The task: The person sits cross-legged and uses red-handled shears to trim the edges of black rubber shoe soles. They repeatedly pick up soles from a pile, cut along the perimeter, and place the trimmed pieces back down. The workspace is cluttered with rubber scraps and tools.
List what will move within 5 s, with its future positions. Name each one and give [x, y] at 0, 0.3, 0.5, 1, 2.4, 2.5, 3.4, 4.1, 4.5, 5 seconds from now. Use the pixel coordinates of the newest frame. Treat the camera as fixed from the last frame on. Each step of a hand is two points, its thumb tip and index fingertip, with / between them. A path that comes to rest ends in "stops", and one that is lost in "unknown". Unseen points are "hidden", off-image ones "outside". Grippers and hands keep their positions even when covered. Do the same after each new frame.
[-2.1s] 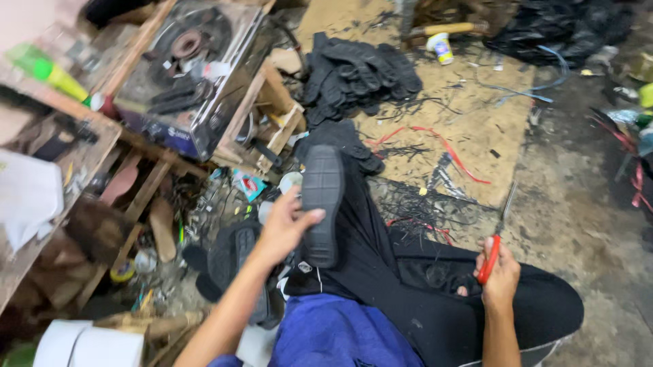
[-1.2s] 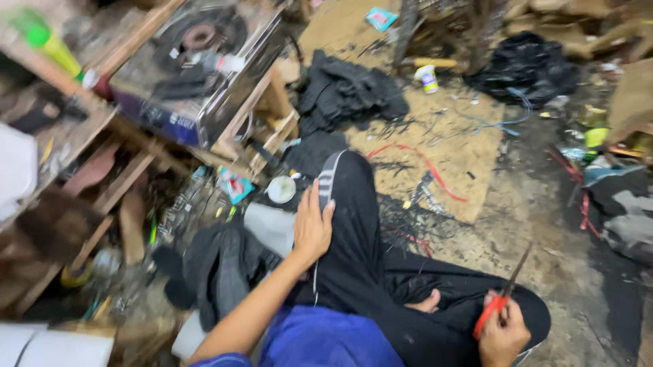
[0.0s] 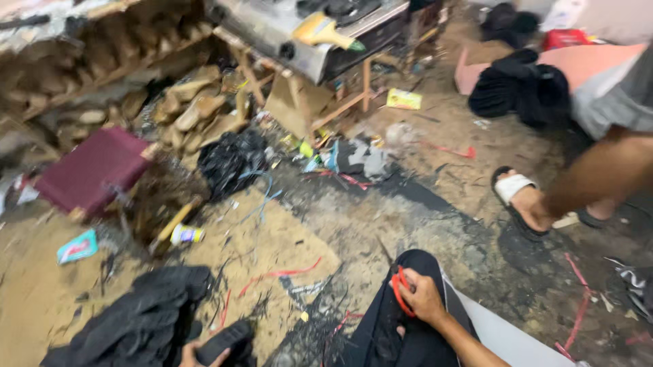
red-handled shears: [396, 274] [393, 273] [389, 274] [373, 338] [372, 319] [370, 319] [375, 321] [378, 320] [361, 340] [351, 342]
black rubber shoe sole: [223, 343] [219, 305] [298, 321] [288, 338] outside outside outside [234, 352] outside outside
left hand: [234, 324]/[201, 314] [225, 298]/[216, 275] [301, 288]/[293, 285] [300, 338]/[299, 336] [312, 357]/[310, 335] [313, 358]/[310, 335] outside/[318, 357] [293, 357]/[263, 326] [285, 350]/[225, 359] [293, 354]/[233, 366]
right hand: [388, 274]/[388, 266] [381, 273]/[389, 273] [375, 272]/[381, 274] [370, 341]/[365, 334] [393, 343]/[381, 303] [391, 344]/[382, 305] [400, 338]/[388, 301] [392, 343]/[385, 317] outside/[375, 331] outside/[362, 333]

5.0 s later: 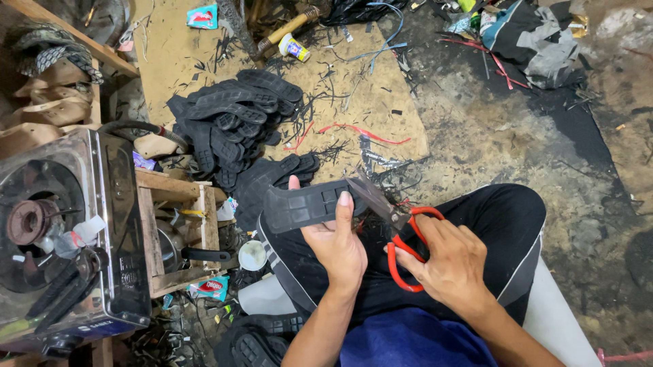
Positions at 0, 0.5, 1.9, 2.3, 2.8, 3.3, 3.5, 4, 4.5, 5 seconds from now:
red-handled shears: [400, 221] [400, 230] [423, 249] [423, 236] [417, 227] [422, 233] [416, 224] [412, 218] [410, 221] [407, 218]
black rubber shoe sole: [304, 206] [308, 200] [319, 179] [319, 180] [326, 186] [321, 181] [339, 190] [341, 195] [340, 201] [344, 207]
left hand: [346, 199]/[295, 180] [343, 199]/[296, 172] [347, 206]/[325, 151] [353, 211]/[322, 156] [359, 219]/[337, 168] [344, 203]/[325, 175] [362, 216]/[339, 182] [363, 212]/[332, 185] [345, 207]/[316, 179] [346, 209]/[324, 183]
right hand: [395, 253]/[415, 221] [393, 261]/[408, 232] [422, 274]/[433, 263] [426, 267]/[436, 231] [417, 259]/[435, 233] [426, 264]/[437, 225] [418, 257]/[436, 225] [415, 250]/[434, 218] [413, 256]/[431, 220] [407, 251]/[426, 215]

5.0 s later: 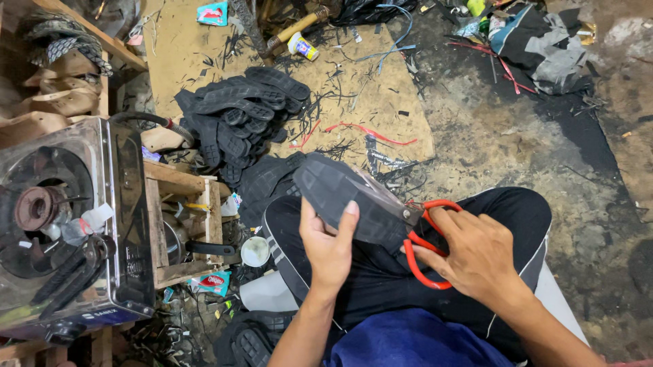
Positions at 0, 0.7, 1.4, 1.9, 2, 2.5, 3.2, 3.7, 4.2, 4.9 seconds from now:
red-handled shears: [412, 217] [411, 219] [410, 217] [417, 216] [417, 214] [435, 214] [432, 224] [449, 213] [436, 222] [408, 216]
black rubber shoe sole: [350, 204] [350, 214] [354, 223] [354, 228] [355, 227] [346, 235] [343, 250] [341, 248] [311, 175] [321, 206]
left hand: [352, 206]/[331, 180] [351, 207]/[339, 180] [355, 216]/[343, 184] [359, 222]/[351, 184] [360, 225]/[352, 184] [350, 236]/[356, 184] [346, 250]/[359, 204] [347, 248]/[368, 208] [338, 195]/[326, 169] [348, 211]/[293, 181]
right hand: [412, 250]/[432, 215] [409, 251]/[433, 222] [411, 250]/[435, 224] [417, 246]/[441, 218] [418, 248]/[442, 217] [442, 248]/[456, 208] [446, 257]/[455, 214] [453, 246]/[471, 211] [436, 244]/[441, 219] [406, 252]/[426, 213]

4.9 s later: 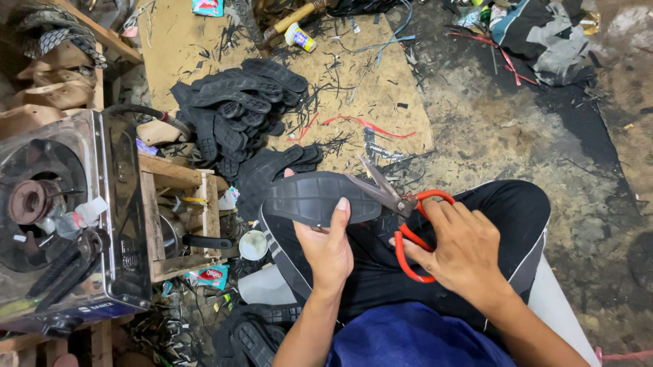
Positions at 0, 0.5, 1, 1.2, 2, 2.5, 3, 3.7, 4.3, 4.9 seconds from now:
red-handled shears: [406, 209] [411, 218] [408, 218] [407, 216] [407, 223] [406, 221] [403, 221] [418, 224] [407, 220] [411, 213]
black rubber shoe sole: [318, 199] [309, 192] [319, 197] [328, 199] [324, 199] [319, 194] [328, 199] [330, 185] [352, 203] [354, 207]
left hand: [345, 204]/[290, 174] [340, 202]/[297, 158] [348, 211]/[312, 161] [350, 213]/[316, 164] [341, 203]/[319, 168] [339, 204]/[320, 174] [349, 214]/[337, 186] [356, 209]/[329, 175] [359, 212]/[333, 183] [354, 212]/[341, 187]
right hand: [403, 245]/[424, 206] [410, 253]/[435, 225] [409, 252]/[428, 216] [409, 250]/[429, 217] [411, 254]/[424, 221] [406, 256]/[423, 217] [407, 255]/[422, 218] [418, 256]/[427, 221] [407, 255]/[427, 224] [409, 245]/[423, 218]

